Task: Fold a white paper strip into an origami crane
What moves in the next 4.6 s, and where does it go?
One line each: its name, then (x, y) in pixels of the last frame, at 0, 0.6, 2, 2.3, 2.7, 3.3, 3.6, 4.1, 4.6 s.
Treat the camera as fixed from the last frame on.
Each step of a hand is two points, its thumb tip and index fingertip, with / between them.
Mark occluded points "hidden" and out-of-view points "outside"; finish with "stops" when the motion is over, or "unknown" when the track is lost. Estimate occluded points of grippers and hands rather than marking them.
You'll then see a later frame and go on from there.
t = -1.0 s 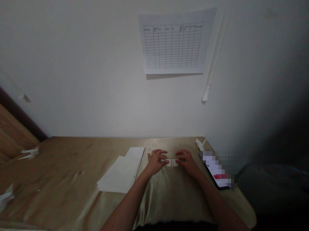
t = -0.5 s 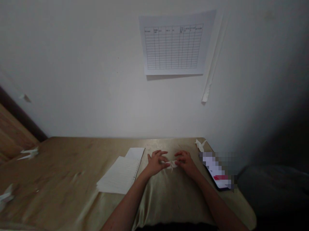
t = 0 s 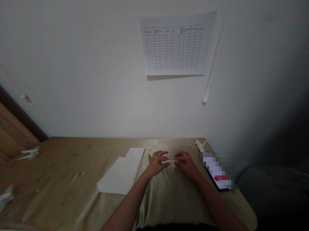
left hand: (170, 165)/(170, 163) (170, 165)/(168, 165) (171, 165)/(170, 166) (171, 168)/(170, 169) (171, 172)/(169, 170) (170, 173)/(170, 163) (170, 168)/(169, 169) (170, 169)/(168, 169) (169, 171)/(169, 164)
right hand: (174, 162)/(175, 163) (174, 162)/(175, 164) (172, 166)/(174, 165) (172, 165)/(174, 166) (174, 169)/(174, 170) (173, 170)/(176, 171) (174, 166)/(176, 167) stops

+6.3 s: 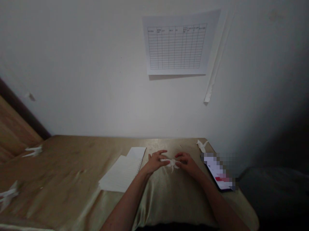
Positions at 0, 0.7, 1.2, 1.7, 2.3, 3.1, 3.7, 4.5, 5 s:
white origami crane: (172, 164) (173, 166) (173, 166) (172, 166) (172, 161) (187, 148) (193, 147) stops
right hand: (175, 163)/(176, 164) (175, 165)/(178, 166) (176, 166)/(178, 167) (176, 166)/(178, 166) (180, 158)/(179, 158) (192, 154)/(191, 152) (197, 152)/(196, 153) (184, 156)/(181, 151) (178, 161)/(175, 155)

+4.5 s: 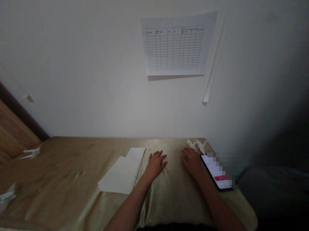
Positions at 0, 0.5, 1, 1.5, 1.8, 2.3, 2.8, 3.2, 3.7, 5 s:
white notebook paper sheet: hidden hidden (119, 173) (119, 170) (120, 169) (123, 164) (135, 160) (165, 158) (168, 161) (170, 162)
stack of white notebook paper: (122, 175) (122, 175) (122, 175) (117, 179) (117, 180) (122, 173) stops
left hand: (166, 163)/(167, 156) (165, 162)/(166, 156) (142, 159)/(138, 156) (140, 157)/(139, 158) (140, 156)/(140, 158) (145, 154)/(141, 157) (155, 153)/(154, 156) (168, 161)/(170, 161) (167, 165)/(169, 158) (172, 167)/(167, 155)
right hand: (184, 157)/(180, 151) (177, 162)/(175, 155) (178, 161)/(175, 155) (179, 160)/(176, 156) (179, 160)/(177, 157) (180, 160)/(176, 158) (180, 160)/(176, 158) (181, 159)/(177, 156) (180, 160)/(177, 157) (175, 164)/(177, 153)

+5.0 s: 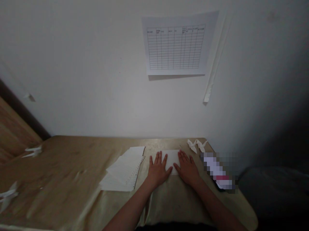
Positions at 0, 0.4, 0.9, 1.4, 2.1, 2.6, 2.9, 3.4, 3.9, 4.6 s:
left hand: (172, 167)/(167, 155) (170, 167)/(164, 153) (169, 167)/(171, 157) (169, 169)/(164, 154) (168, 180)/(169, 161) (168, 173)/(169, 162) (167, 169)/(168, 162) (166, 164)/(166, 155) (165, 163)/(166, 161) (165, 166)/(167, 161)
right hand: (175, 164)/(177, 153) (180, 161)/(179, 152) (173, 166)/(171, 156) (173, 166)/(178, 153) (177, 171)/(173, 161) (176, 178)/(173, 163) (177, 176)/(174, 163) (181, 159)/(180, 161) (181, 159)/(181, 151) (180, 160)/(180, 157)

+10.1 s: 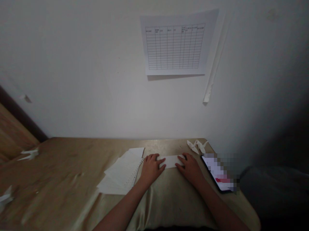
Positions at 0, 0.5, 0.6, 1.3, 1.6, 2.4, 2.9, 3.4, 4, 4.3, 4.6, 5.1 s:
left hand: (164, 165)/(165, 160) (164, 166)/(165, 159) (164, 166)/(165, 160) (170, 167)/(164, 158) (165, 168)/(163, 158) (161, 168)/(161, 160) (162, 169)/(165, 161) (171, 168)/(166, 158) (169, 169)/(166, 159) (162, 170)/(163, 160) (160, 171)/(162, 161) (168, 168)/(164, 159)
right hand: (178, 164)/(178, 157) (178, 164)/(179, 156) (178, 164)/(179, 156) (174, 165)/(179, 156) (177, 166)/(179, 156) (188, 167)/(180, 157) (186, 164)/(180, 158) (175, 167)/(178, 156) (180, 166)/(179, 155) (186, 167)/(180, 155) (189, 166)/(181, 156) (179, 167)/(180, 155)

